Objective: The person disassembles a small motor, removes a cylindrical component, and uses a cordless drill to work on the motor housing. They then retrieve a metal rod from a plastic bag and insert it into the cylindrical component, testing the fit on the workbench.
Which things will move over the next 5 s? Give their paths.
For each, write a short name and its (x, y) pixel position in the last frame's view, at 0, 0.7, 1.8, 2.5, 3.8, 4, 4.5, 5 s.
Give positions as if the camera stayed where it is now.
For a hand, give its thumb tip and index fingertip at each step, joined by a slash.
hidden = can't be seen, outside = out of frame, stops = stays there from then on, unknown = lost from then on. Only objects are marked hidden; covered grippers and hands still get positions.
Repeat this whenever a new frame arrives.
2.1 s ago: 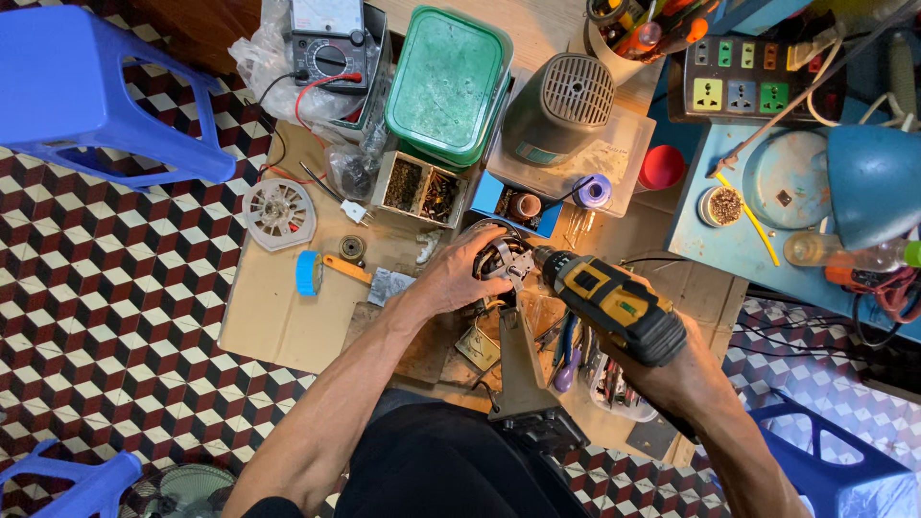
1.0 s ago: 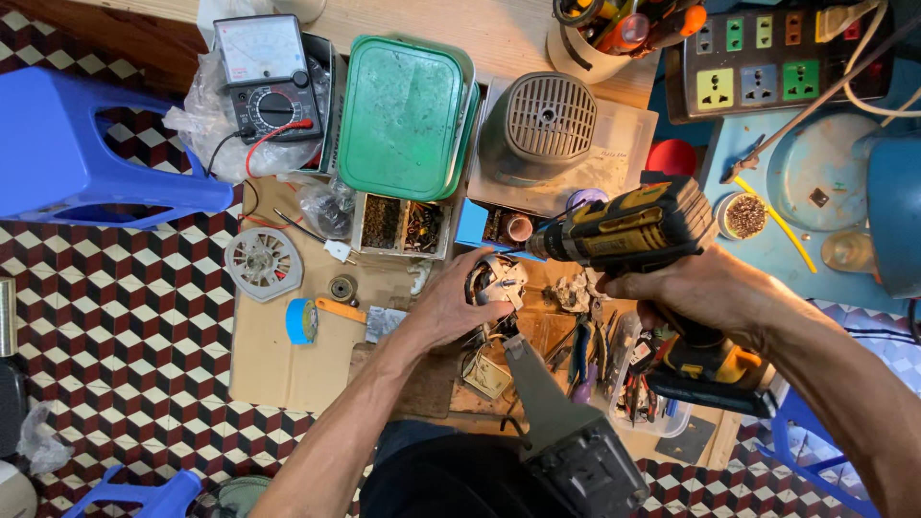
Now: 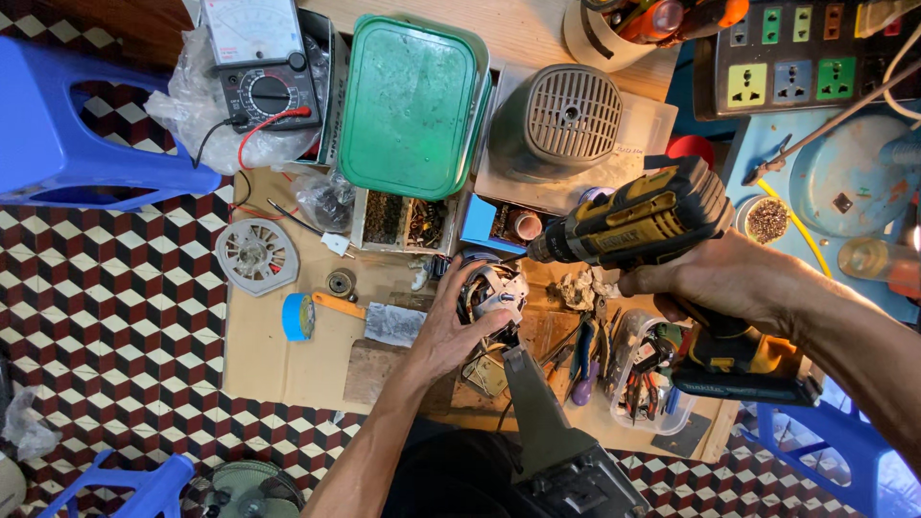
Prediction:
yellow and black cordless drill: (648, 227) (647, 236) (649, 233) (648, 219) (625, 225) (628, 233) (670, 348) (654, 348)
right hand: (611, 291)/(665, 318) (643, 300)/(634, 278) (626, 294)/(686, 322) (616, 278)/(664, 303) (589, 289)/(614, 289) (579, 293)/(592, 276) (625, 389)/(616, 353) (606, 383)/(615, 371)

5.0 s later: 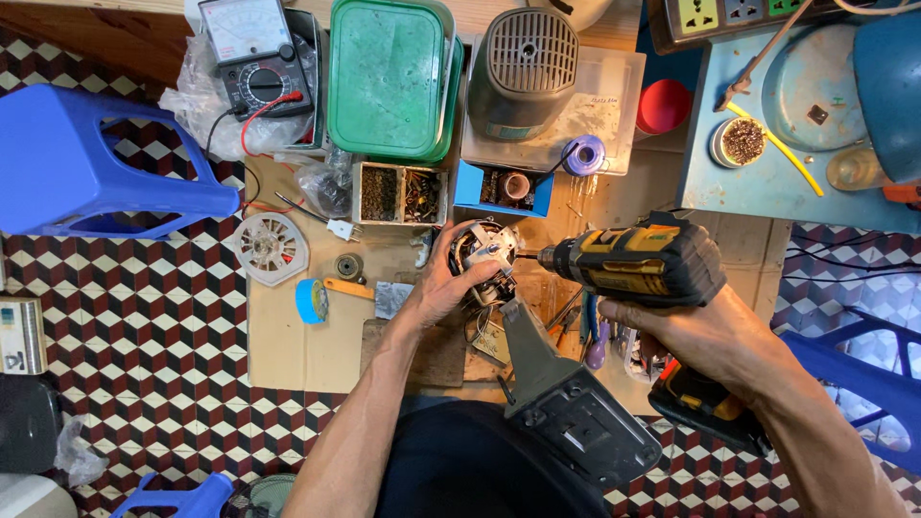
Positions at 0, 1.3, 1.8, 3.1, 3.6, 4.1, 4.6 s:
yellow and black cordless drill: (643, 269) (603, 235) (602, 230) (623, 218) (641, 283) (613, 281) (614, 279)
right hand: (599, 307)/(611, 301) (578, 278)/(558, 241) (576, 281)/(553, 241) (589, 278)/(567, 228) (600, 345)/(589, 305) (581, 331)/(587, 312) (579, 327)/(595, 322)

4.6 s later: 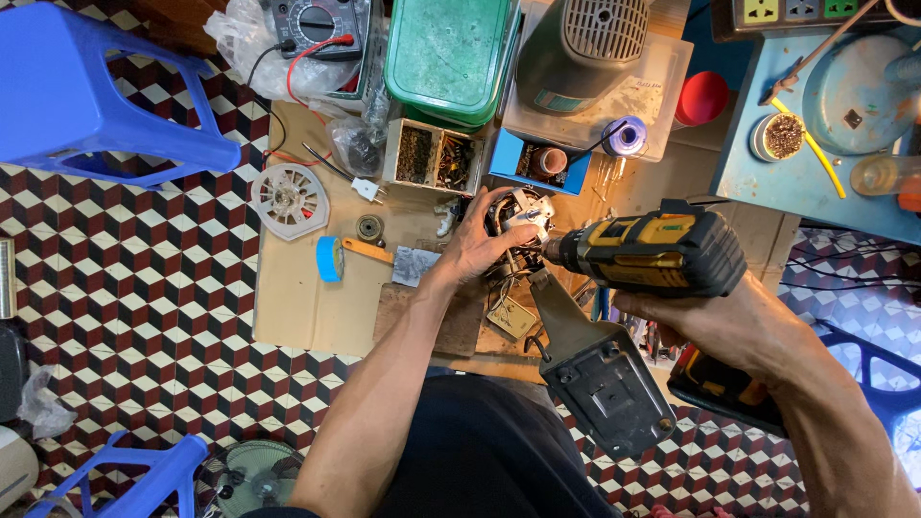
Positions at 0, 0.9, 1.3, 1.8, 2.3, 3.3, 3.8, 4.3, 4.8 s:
yellow and black cordless drill: (655, 259) (643, 249) (641, 257) (645, 253) (647, 253) (654, 258) (627, 202) (590, 196) (594, 220)
right hand: (617, 302)/(629, 300) (618, 304)/(615, 270) (616, 304)/(618, 267) (611, 299)/(607, 263) (613, 296)/(606, 258) (625, 308)/(630, 291) (582, 249)/(602, 245) (547, 245)/(540, 201) (558, 261)/(569, 223)

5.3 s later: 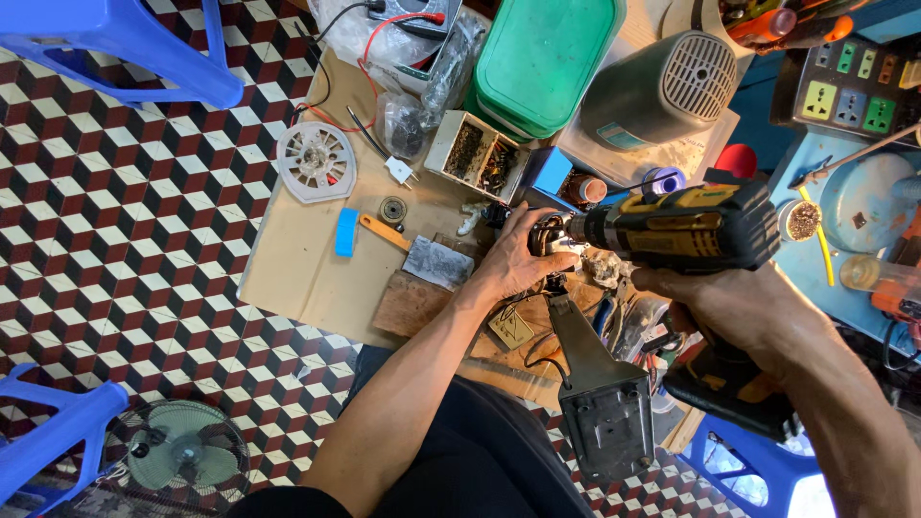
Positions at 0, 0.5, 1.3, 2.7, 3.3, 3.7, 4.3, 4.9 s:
yellow and black cordless drill: (684, 236) (657, 281) (665, 278) (705, 270) (701, 247) (713, 242) (713, 240) (727, 236)
right hand: (635, 280)/(643, 270) (674, 315)/(644, 235) (625, 311)/(633, 295) (658, 305)/(667, 285) (664, 285)/(664, 263) (672, 282)/(667, 259) (671, 280)/(666, 259) (678, 283)/(676, 264)

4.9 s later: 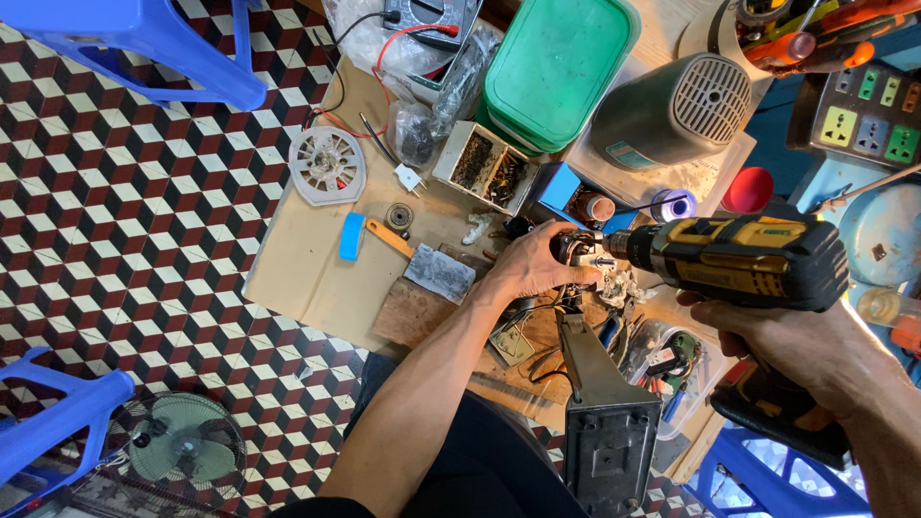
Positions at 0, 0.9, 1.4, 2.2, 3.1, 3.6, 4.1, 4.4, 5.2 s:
yellow and black cordless drill: (741, 265) (729, 257) (735, 255) (726, 257) (730, 255) (726, 256) (732, 262) (883, 452) (790, 410)
fan motor on grey stand with black base: (580, 345) (580, 347) (581, 350) (582, 349) (582, 347) (581, 346) (579, 346) (583, 363) (536, 338)
left hand: (596, 285)/(572, 229) (596, 287)/(572, 230) (595, 290)/(573, 231) (595, 289)/(574, 230) (596, 286)/(575, 230) (597, 286)/(576, 231) (597, 286)/(577, 229) (591, 288)/(574, 236) (566, 274)/(531, 210)
right hand: (688, 311)/(687, 291) (694, 302)/(685, 290) (686, 300)/(697, 303) (681, 299)/(700, 309) (683, 295)/(698, 306) (683, 300)/(698, 309) (678, 303)/(693, 315) (781, 467)/(792, 447) (760, 399)/(747, 382)

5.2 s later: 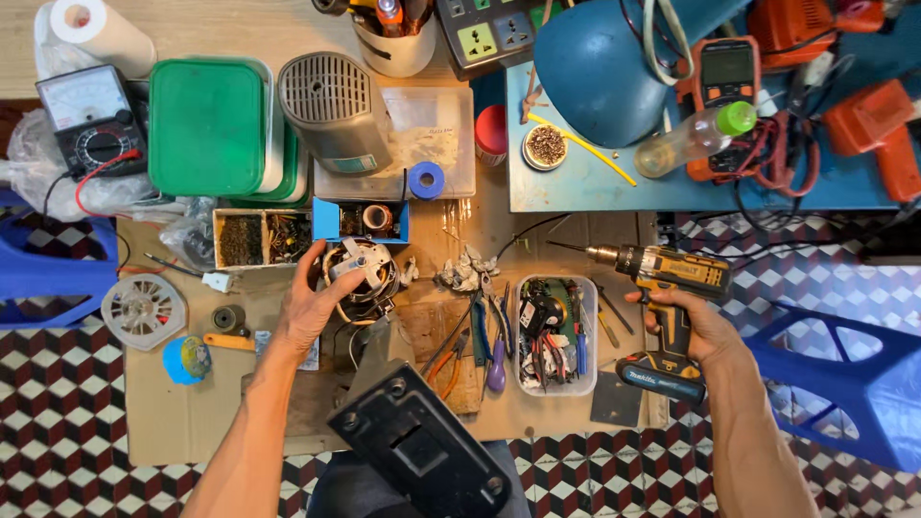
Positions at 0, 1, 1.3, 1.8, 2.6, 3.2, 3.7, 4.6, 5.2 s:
yellow and black cordless drill: (673, 288) (590, 241) stops
fan motor on grey stand with black base: (383, 353) (394, 344) (415, 345) (437, 335) (494, 348) (533, 340) (516, 307) (470, 322) (470, 335)
left hand: (358, 280)/(322, 241) (367, 270)/(320, 233) (375, 273)/(340, 236) (295, 323)/(304, 305) (385, 356)/(390, 344) (514, 292)/(496, 255) (484, 254)/(458, 249) (427, 348)/(417, 316) (258, 318)/(246, 293)
right hand: (653, 293)/(640, 283) (414, 305)/(402, 323) (397, 321)/(404, 339) (431, 325)/(432, 344) (490, 330)/(471, 345) (530, 334)/(517, 326) (531, 323)/(511, 283) (526, 340)/(521, 300) (308, 436)/(292, 382)

